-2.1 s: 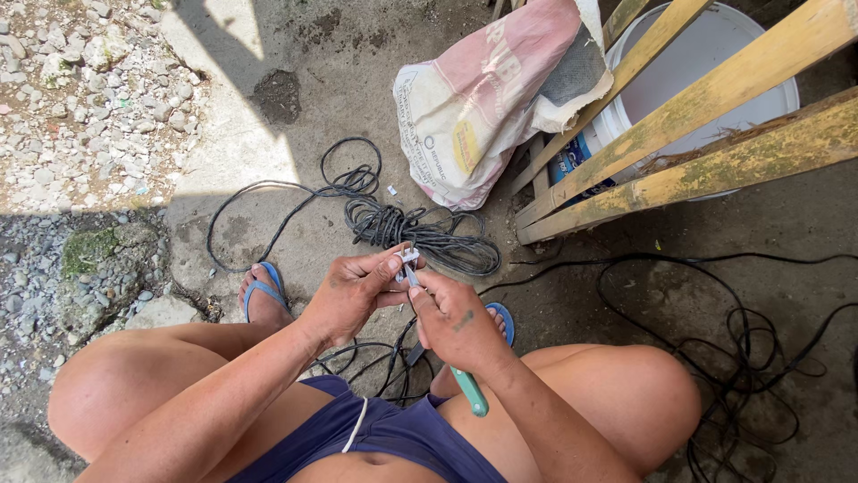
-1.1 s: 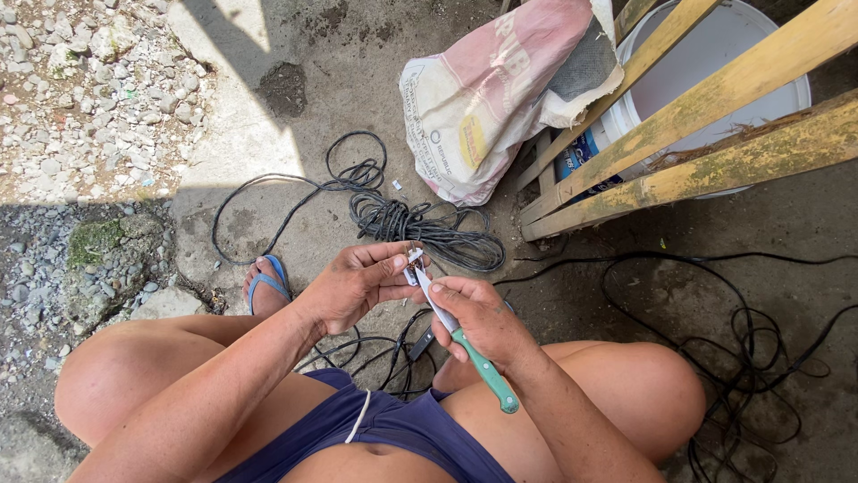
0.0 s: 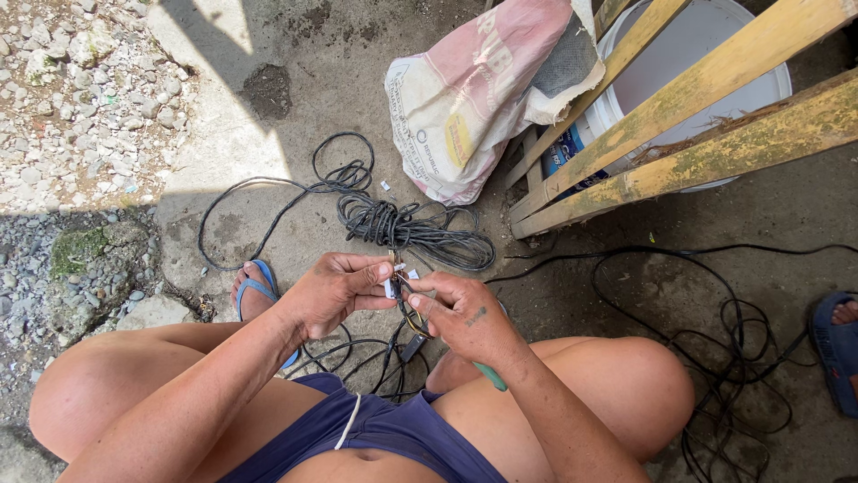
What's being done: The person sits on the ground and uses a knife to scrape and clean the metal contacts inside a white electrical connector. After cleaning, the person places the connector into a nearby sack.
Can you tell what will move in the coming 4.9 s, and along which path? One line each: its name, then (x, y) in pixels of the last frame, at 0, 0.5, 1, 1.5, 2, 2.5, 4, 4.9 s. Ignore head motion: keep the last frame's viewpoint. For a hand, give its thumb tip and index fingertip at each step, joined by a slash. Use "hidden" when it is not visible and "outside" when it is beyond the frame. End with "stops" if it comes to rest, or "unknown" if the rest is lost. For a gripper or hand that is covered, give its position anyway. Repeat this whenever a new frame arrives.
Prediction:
green-handled knife: (463, 342) (453, 299) (447, 299) (472, 249) (448, 261) hidden hidden (455, 289)
white electrical plug body: (394, 282) (390, 286) (392, 288) (391, 267) (380, 262) (379, 253) (360, 246) (367, 248)
small white plug cover: (412, 275) (412, 285) (410, 280) (416, 272) (416, 272) (416, 272) (423, 270) (440, 260)
left hand: (384, 268)/(399, 269) (385, 266)/(401, 272) (387, 265)/(405, 277) (376, 249)/(400, 242) (378, 247)/(386, 236) (378, 239)/(391, 235) (350, 211)/(379, 219) (342, 207)/(382, 220)
right hand: (410, 302)/(402, 292) (418, 301)/(414, 280) (418, 299)/(412, 277) (435, 231)/(432, 231) (417, 230)/(417, 239) (420, 266)/(430, 260) (425, 275)/(427, 271) (423, 285)/(423, 278)

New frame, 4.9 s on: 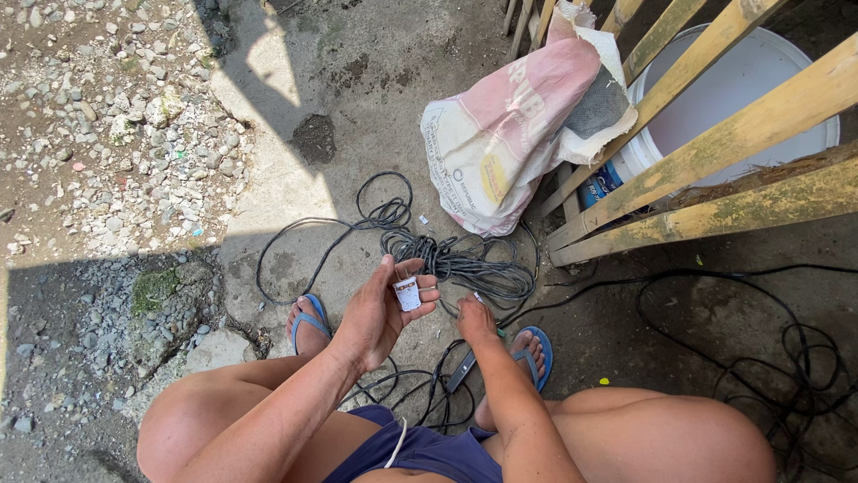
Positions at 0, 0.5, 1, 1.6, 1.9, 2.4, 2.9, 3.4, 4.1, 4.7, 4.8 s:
green-handled knife: (491, 319) (495, 301) (480, 311) (468, 330) (458, 294) (504, 312) (523, 321) (526, 330) (526, 335) (525, 322) (526, 322)
white electrical plug body: (408, 294) (411, 292) (412, 292) (413, 291) (409, 284) (436, 295) (443, 309) (445, 317) (462, 308) (449, 310) (449, 313)
small white plug cover: (477, 297) (478, 302) (476, 298) (479, 303) (444, 296) (454, 319) (472, 335) (469, 350) (478, 318) (465, 324) (467, 325)
left hand: (384, 257)/(421, 265) (390, 257)/(426, 262) (393, 255)/(428, 262) (388, 251)/(428, 260) (400, 268)/(423, 251) (454, 298)/(459, 278) (470, 319)/(468, 301) (453, 290)/(467, 295) (448, 288)/(469, 281) (469, 319)/(473, 307) (469, 322)/(472, 315)
right hand: (458, 316)/(458, 308) (472, 291)/(477, 288) (462, 314)/(468, 317) (443, 337)/(439, 335) (447, 295)/(454, 292) (467, 312)/(467, 311) (484, 324)/(481, 309) (485, 334)/(483, 322) (502, 306)/(489, 301) (486, 316)/(484, 311) (486, 313)/(481, 312)

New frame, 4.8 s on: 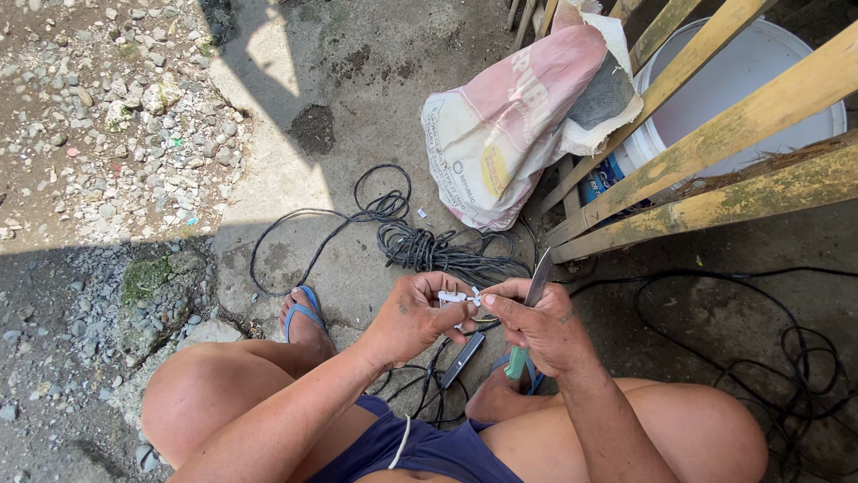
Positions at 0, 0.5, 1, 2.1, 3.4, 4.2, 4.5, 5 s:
green-handled knife: (528, 309) (529, 311) (530, 322) (543, 314) (507, 329) (498, 340) stops
white electrical plug body: (452, 298) (455, 316) (467, 299) (477, 301) (468, 295) (460, 295) stops
small white plug cover: (476, 297) (479, 300) (480, 314) hidden (484, 313) (470, 305) (469, 298) (469, 294)
left hand: (472, 307)/(474, 301) (469, 295)/(474, 298) (456, 282)/(474, 274) (466, 288)/(483, 280) (465, 302)/(469, 276) (468, 310)/(464, 263) (465, 302)/(466, 264) (460, 303)/(466, 264)
right hand: (489, 299)/(483, 299) (482, 302)/(483, 290) (492, 311)/(489, 300) (497, 312)/(492, 305) (488, 320)/(482, 302) (480, 322)/(472, 304) stops

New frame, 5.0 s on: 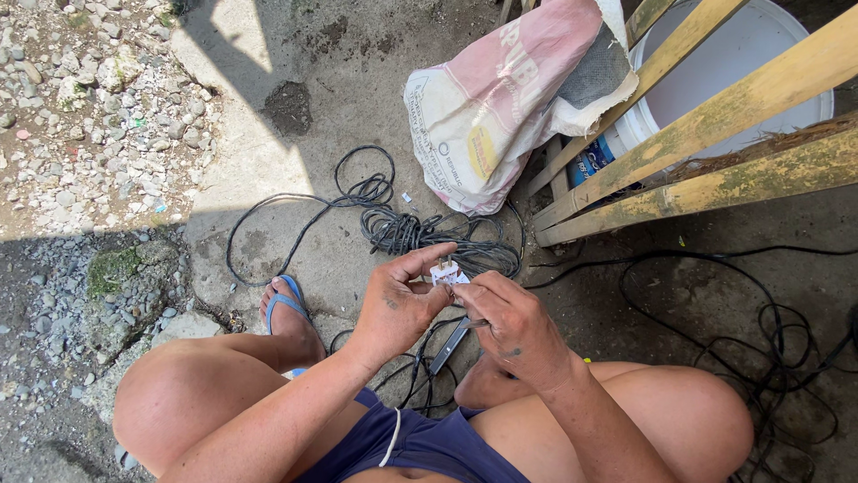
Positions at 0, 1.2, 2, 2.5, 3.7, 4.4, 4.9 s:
green-handled knife: (485, 323) (475, 313) (492, 310) (488, 310) (541, 314) (508, 339) (501, 338)
white electrical plug body: (445, 275) (441, 265) (451, 277) (449, 278) (457, 283) stops
left hand: (448, 287)/(453, 247) (445, 277)/(449, 242) (436, 268)/(451, 244) (441, 285)/(452, 241) (443, 290)/(460, 242) (448, 300)/(465, 255) (448, 298)/(461, 253)
right hand: (469, 304)/(460, 284) (457, 291)/(460, 279) (466, 299)/(457, 284) (470, 306)/(454, 286) (492, 310)/(485, 299) (474, 317)/(465, 299) (488, 326)/(466, 294)

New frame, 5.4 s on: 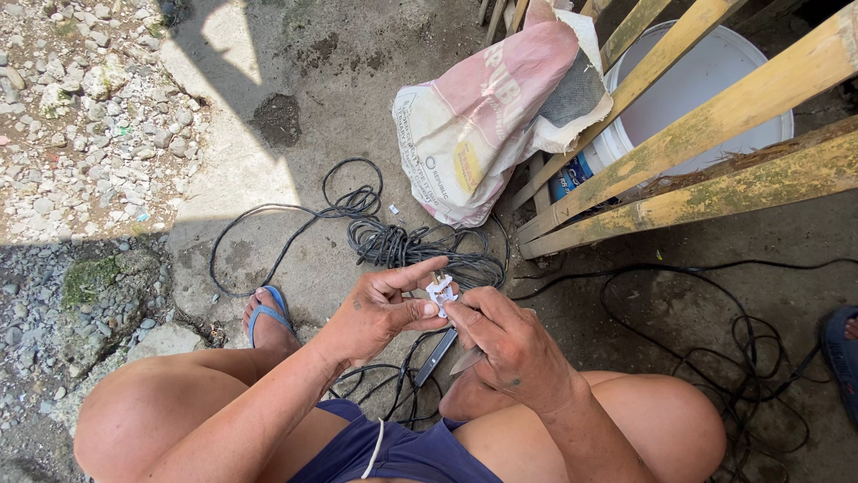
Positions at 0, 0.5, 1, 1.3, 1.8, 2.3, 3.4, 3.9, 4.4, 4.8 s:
green-handled knife: (483, 350) (491, 349) (495, 343) (495, 347) (496, 350) (495, 351) (489, 311) (475, 330) (476, 309) (489, 337)
left hand: (431, 308)/(445, 264) (433, 312)/(448, 267) (435, 312)/(448, 266) (436, 314)/(449, 266) (437, 316)/(450, 268) (438, 316)/(454, 270) (437, 318)/(446, 283) (435, 323)/(447, 294) (438, 318)/(447, 289) (430, 305)/(432, 254)
right hand: (474, 343)/(446, 301) (467, 340)/(456, 311) (464, 334)/(458, 309) (467, 343)/(457, 310) (461, 333)/(457, 313) (461, 339)/(459, 315) (460, 296)/(462, 314) (453, 309)/(461, 300) (450, 292)/(452, 302) (457, 308)/(457, 293)

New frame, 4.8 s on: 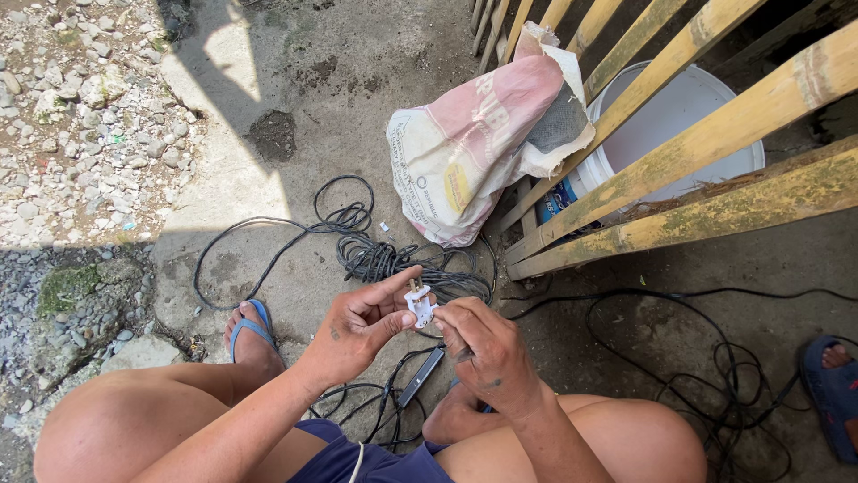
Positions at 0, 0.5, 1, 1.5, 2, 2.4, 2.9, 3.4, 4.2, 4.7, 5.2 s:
green-handled knife: (469, 354) (479, 326) (462, 342) (477, 330) (462, 365) (465, 360) (457, 361) (457, 360) (465, 338) (449, 330) (482, 327)
white electrical plug body: (420, 305) (428, 311) (427, 314) (426, 313) (420, 318) (422, 321) (428, 336) (427, 345) (379, 276) (380, 275) (393, 287)
left hand: (413, 320)/(419, 270) (423, 329)/(431, 282) (420, 331)/(432, 288) (419, 333)/(431, 290) (406, 326)/(421, 285) (411, 337)/(425, 296) (396, 368)/(443, 350) (401, 371)/(447, 361) (365, 281)/(379, 239) (367, 274)/(382, 241) (381, 287)/(394, 254)
right hand: (440, 324)/(440, 309) (447, 310)/(447, 322) (440, 322)/(450, 317) (445, 322)/(447, 323) (436, 342)/(435, 327) (435, 338)/(438, 329) (443, 321)/(435, 334) (440, 321)/(431, 335) (448, 301)/(445, 277) (431, 318)/(428, 293) (442, 328)/(415, 294)

